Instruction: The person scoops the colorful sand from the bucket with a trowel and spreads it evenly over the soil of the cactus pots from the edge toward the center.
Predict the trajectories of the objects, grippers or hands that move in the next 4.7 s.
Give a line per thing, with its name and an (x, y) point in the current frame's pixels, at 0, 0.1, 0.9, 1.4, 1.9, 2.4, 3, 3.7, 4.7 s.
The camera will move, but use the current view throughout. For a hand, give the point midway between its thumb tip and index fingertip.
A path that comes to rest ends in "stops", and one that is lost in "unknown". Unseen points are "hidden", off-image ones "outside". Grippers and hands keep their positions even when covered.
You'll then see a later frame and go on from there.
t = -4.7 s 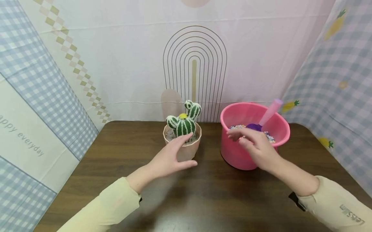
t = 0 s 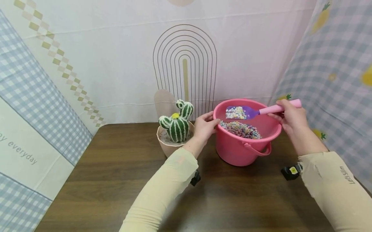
purple trowel with pink handle: (260, 112) (260, 112) (252, 110) (241, 111) (229, 113) (221, 116) (217, 117) (214, 117) (216, 114)
left hand: (218, 115) (218, 115) (163, 119) (159, 129) (162, 132) stops
right hand: (277, 101) (277, 101) (270, 99) (258, 100) (244, 100) (234, 102) (228, 104) (223, 105) (227, 98)

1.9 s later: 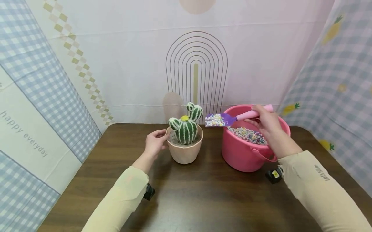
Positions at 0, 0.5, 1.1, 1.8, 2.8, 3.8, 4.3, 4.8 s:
purple trowel with pink handle: (237, 118) (229, 120) (225, 121) (222, 121) (224, 118) (256, 110) (267, 111) (269, 118)
left hand: (170, 133) (170, 133) (170, 133) (170, 133) (170, 133) (182, 132) (222, 131) (229, 123)
right hand: (253, 106) (244, 107) (237, 109) (232, 109) (236, 103) (273, 96) (284, 96) (274, 108)

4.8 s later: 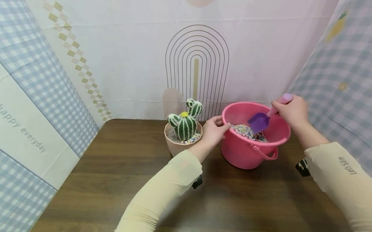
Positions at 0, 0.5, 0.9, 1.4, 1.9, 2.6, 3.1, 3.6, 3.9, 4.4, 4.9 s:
purple trowel with pink handle: (269, 115) (258, 120) (260, 126) (257, 124) (255, 122) (261, 115) (266, 114) (263, 113) (261, 112) (255, 110) (251, 110)
left hand: (229, 120) (229, 118) (228, 118) (228, 118) (228, 119) (228, 118) (228, 118) (217, 119) (192, 122) (168, 126) (169, 131)
right hand: (274, 106) (263, 111) (265, 113) (268, 110) (270, 109) (278, 104) (283, 103) unknown

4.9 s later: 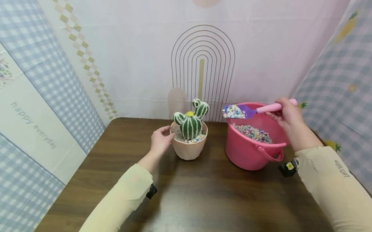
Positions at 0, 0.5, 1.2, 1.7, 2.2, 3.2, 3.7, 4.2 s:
purple trowel with pink handle: (257, 111) (253, 112) (245, 113) (239, 113) (232, 114) (229, 117) stops
right hand: (276, 100) (271, 101) (261, 102) (255, 101) (244, 102) (242, 102) stops

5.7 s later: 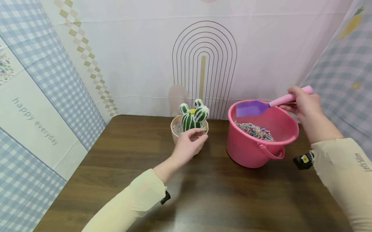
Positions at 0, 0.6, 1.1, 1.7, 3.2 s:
purple trowel with pink handle: (270, 104) (278, 114) (277, 123) (274, 129) (263, 120)
left hand: (208, 133) (236, 123) (234, 116) stops
right hand: (290, 91) (282, 104) (279, 112) (279, 116) (278, 106)

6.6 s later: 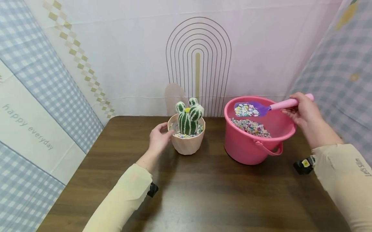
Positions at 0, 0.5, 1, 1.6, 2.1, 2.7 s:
purple trowel with pink handle: hidden hidden (255, 104) (239, 103) (234, 103) (230, 104)

